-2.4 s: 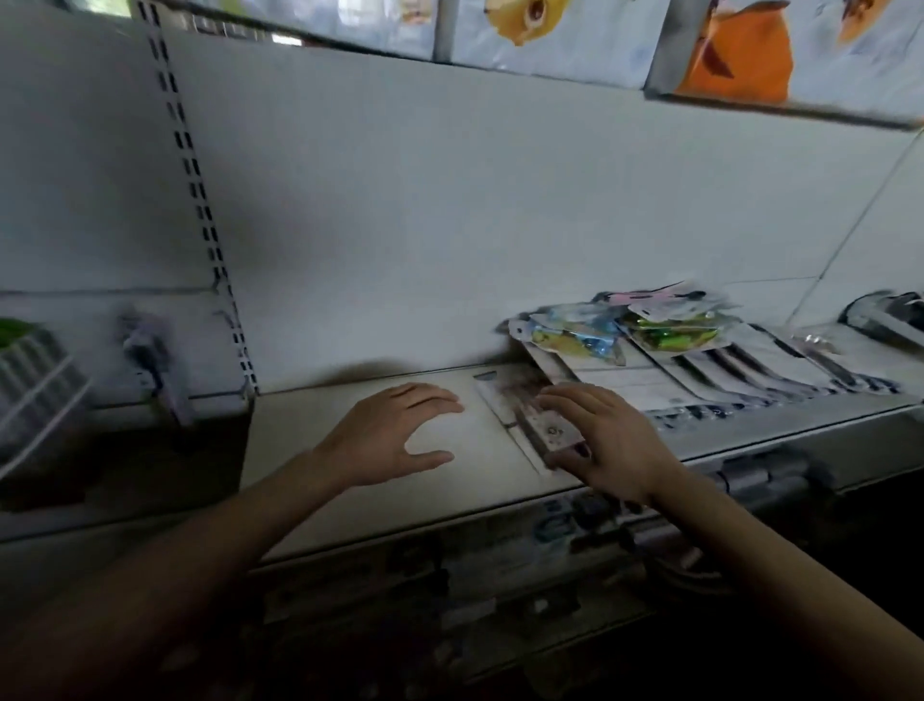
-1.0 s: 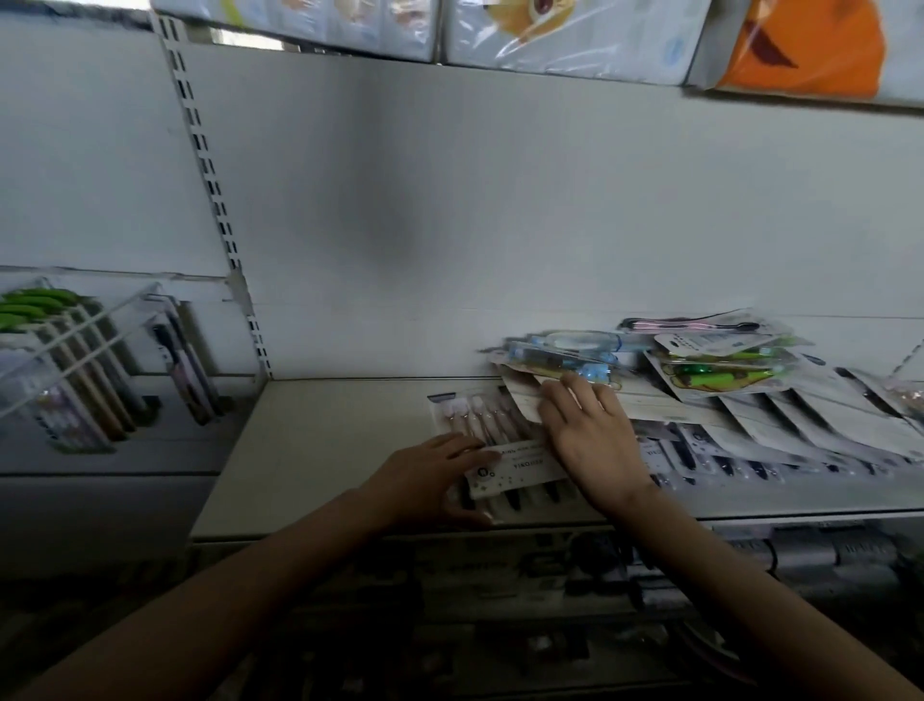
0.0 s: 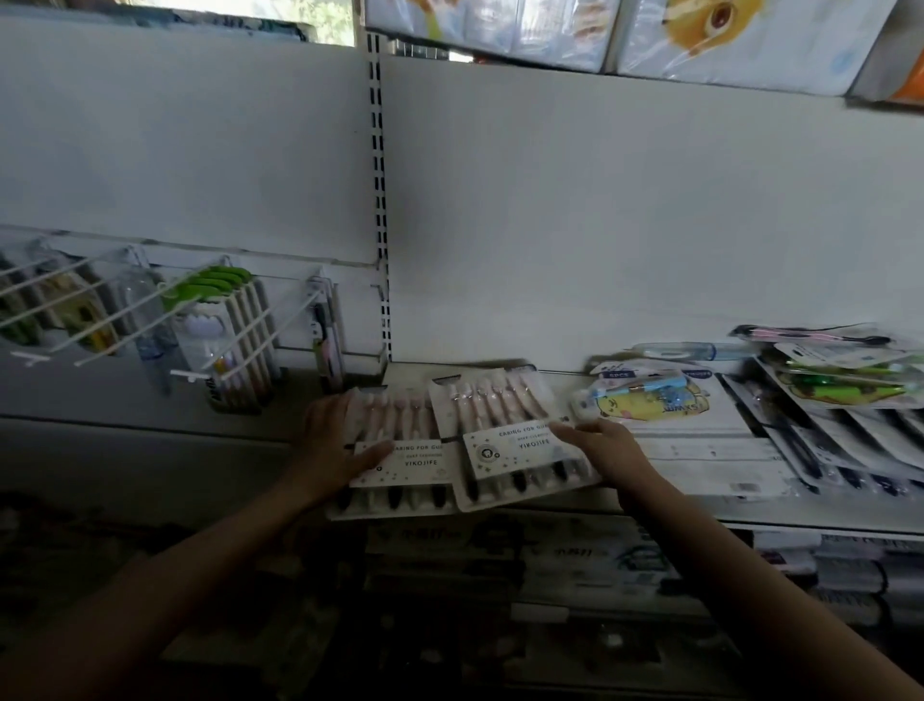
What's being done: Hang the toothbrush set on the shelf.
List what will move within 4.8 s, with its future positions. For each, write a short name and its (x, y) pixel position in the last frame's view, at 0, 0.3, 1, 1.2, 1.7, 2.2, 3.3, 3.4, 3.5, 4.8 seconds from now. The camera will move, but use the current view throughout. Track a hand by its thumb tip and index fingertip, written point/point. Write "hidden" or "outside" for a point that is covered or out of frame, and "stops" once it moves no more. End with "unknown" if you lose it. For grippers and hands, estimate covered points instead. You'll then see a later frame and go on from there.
six-piece toothbrush set: (394, 452) (381, 452) (319, 468) (275, 497) (51, 596) outside outside outside outside outside
six-piece toothbrush set: (513, 438) (489, 447) (421, 475) (381, 505) (240, 590) outside outside outside outside outside
left hand: (391, 447)/(362, 398) (381, 440)/(379, 442) (335, 447)/(332, 430) (297, 467)/(301, 441) (131, 527)/(129, 498) outside outside outside outside outside
right hand: (548, 422)/(569, 437) (523, 422)/(547, 454) (466, 458)/(473, 457) (434, 489)/(434, 488) (309, 539)/(307, 541) outside outside outside outside outside

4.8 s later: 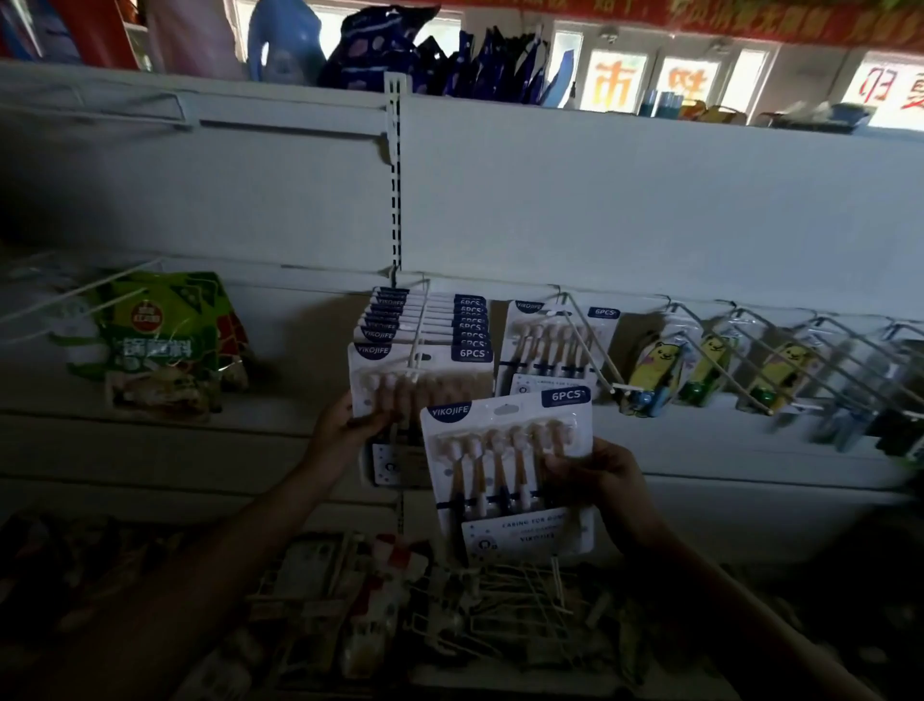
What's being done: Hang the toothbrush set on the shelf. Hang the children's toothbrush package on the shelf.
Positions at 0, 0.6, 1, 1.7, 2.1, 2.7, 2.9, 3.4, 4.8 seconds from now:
six-piece toothbrush set: (413, 399) (419, 388) (414, 360) (414, 360) (414, 360) hidden hidden hidden hidden
six-piece toothbrush set: (510, 476) (513, 473) (488, 476) (413, 436) (411, 431) (416, 412) (415, 412) (413, 410) hidden
left hand: (397, 414)/(388, 385) (397, 408)/(394, 378) (362, 412)/(366, 408) (366, 458)/(359, 430) (367, 451)/(363, 427) (370, 431)/(367, 408) (370, 432)/(367, 407) (382, 445)/(379, 409) outside
right hand: (554, 463)/(540, 454) (557, 460)/(545, 453) (533, 465)/(521, 456) (459, 435)/(449, 437) (452, 427)/(459, 450) (448, 409)/(458, 440) (449, 411)/(458, 438) (485, 456)/(508, 434) outside

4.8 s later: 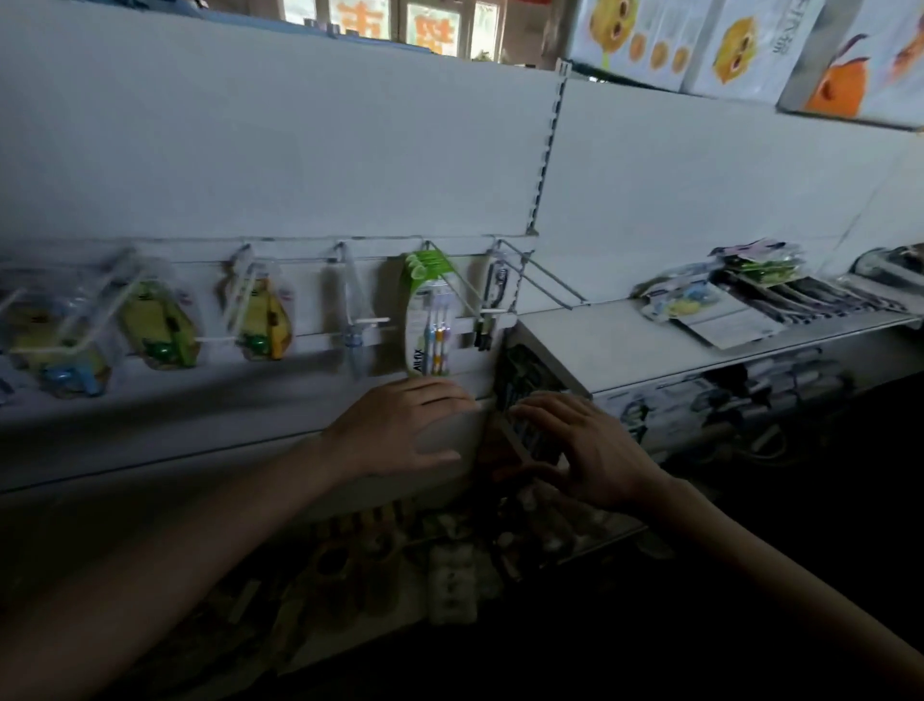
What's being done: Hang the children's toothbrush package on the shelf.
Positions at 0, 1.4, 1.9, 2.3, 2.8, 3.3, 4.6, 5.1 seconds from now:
yellow children's pack with blue toothbrush: (679, 302) (679, 302) (675, 310) (656, 329) (615, 354) (606, 361) (576, 388) (518, 426)
yellow children's pack with blue toothbrush: hidden hidden hidden (692, 272) (694, 315) (677, 326) (660, 377) (614, 416)
left hand: (461, 453)/(476, 400) (707, 316)/(688, 289) (696, 317)/(687, 294) (661, 331)/(667, 302) (614, 341)/(636, 325) (636, 341)/(588, 307) (594, 372)/(594, 349) (533, 417)/(531, 386)
right hand: (520, 464)/(513, 408) (741, 312)/(728, 296) (713, 290)/(692, 281) (696, 278)/(686, 277) (703, 325)/(693, 322) (683, 334)/(655, 302) (660, 362)/(660, 353) (612, 403)/(619, 398)

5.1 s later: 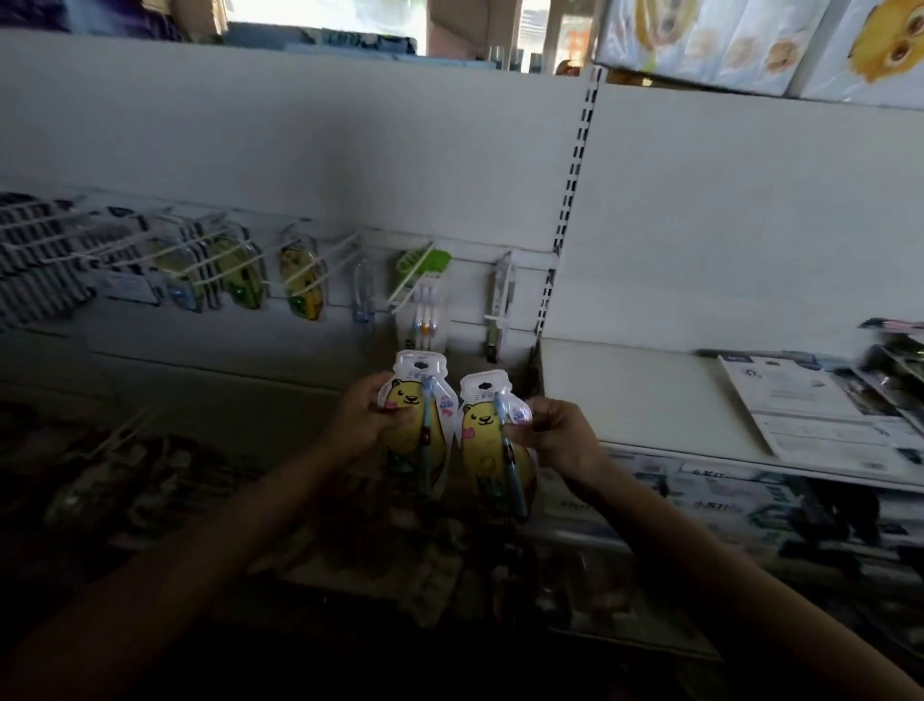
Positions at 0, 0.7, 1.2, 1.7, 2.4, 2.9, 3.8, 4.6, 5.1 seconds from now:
yellow children's pack with blue toothbrush: (416, 426) (155, 391) (34, 357) outside (18, 325) outside (29, 324) (39, 315) (59, 311)
yellow children's pack with blue toothbrush: (495, 448) (172, 389) (22, 343) outside (7, 281) (97, 253) outside stops
left hand: (406, 416)/(412, 386) (147, 382)/(160, 348) (25, 353)/(32, 319) outside (3, 317)/(23, 291) (4, 307)/outside (16, 319)/(18, 293) (14, 299)/(16, 277) (41, 297)/(38, 275)
right hand: (505, 435)/(511, 433) (249, 391)/(262, 389) (122, 350)/(132, 345) (46, 315)/(55, 310) (95, 298)/(101, 290) (161, 262)/(160, 264) (78, 273)/(76, 293) (64, 301)/(58, 305) (78, 295)/(61, 296)

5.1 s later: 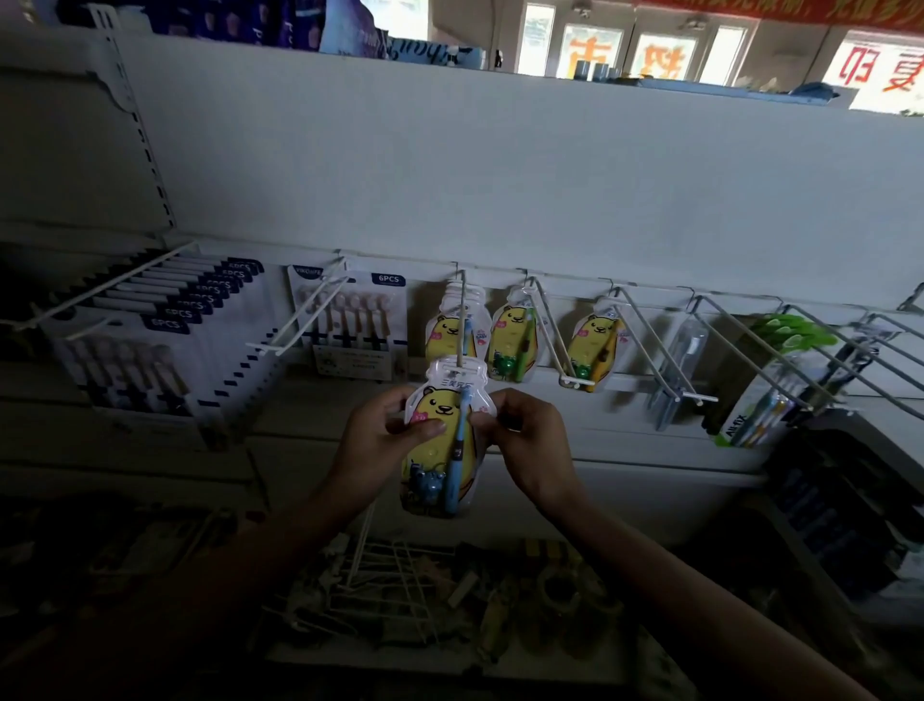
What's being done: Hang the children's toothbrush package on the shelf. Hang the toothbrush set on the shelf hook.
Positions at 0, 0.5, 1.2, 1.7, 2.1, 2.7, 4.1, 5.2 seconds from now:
yellow children's pack with blue toothbrush: (446, 438) (452, 387) (452, 364) (450, 356) stops
left hand: (442, 425)/(439, 396) (445, 372)/(449, 359) (443, 349)/(444, 340) (429, 380)/(430, 363) (511, 458)/(526, 422) (878, 555)/(877, 492) outside outside
right hand: (477, 416)/(476, 423) (481, 365)/(482, 374) (476, 340)/(478, 349) (499, 396)/(505, 373) (568, 472)/(562, 431) outside/(923, 510) outside outside

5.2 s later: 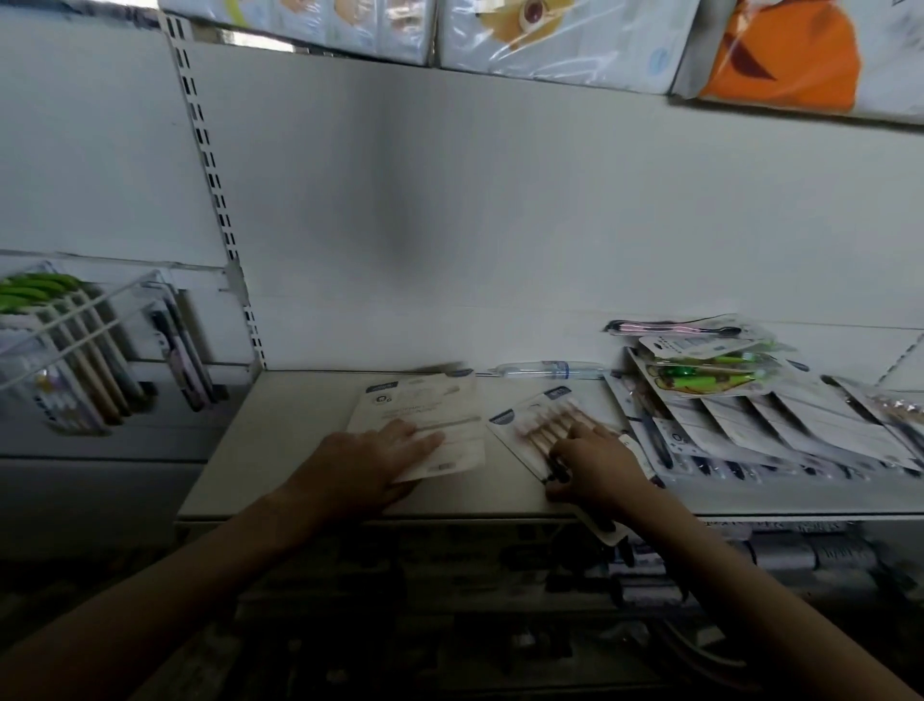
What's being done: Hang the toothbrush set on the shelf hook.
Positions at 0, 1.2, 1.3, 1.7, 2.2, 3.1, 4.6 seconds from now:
six-piece toothbrush set: (416, 426) (272, 450) (269, 451) (186, 452) outside outside outside
six-piece toothbrush set: (567, 455) (484, 479) (463, 473) (408, 464) (216, 525) outside outside
left hand: (416, 479)/(434, 433) (247, 454)/(225, 408) (245, 458)/(225, 410) (221, 436)/(227, 417) (56, 488)/(77, 460) outside outside
right hand: (541, 489)/(555, 469) (487, 474)/(506, 437) (459, 460)/(477, 430) (421, 432)/(430, 420) (248, 498)/(253, 495) outside outside

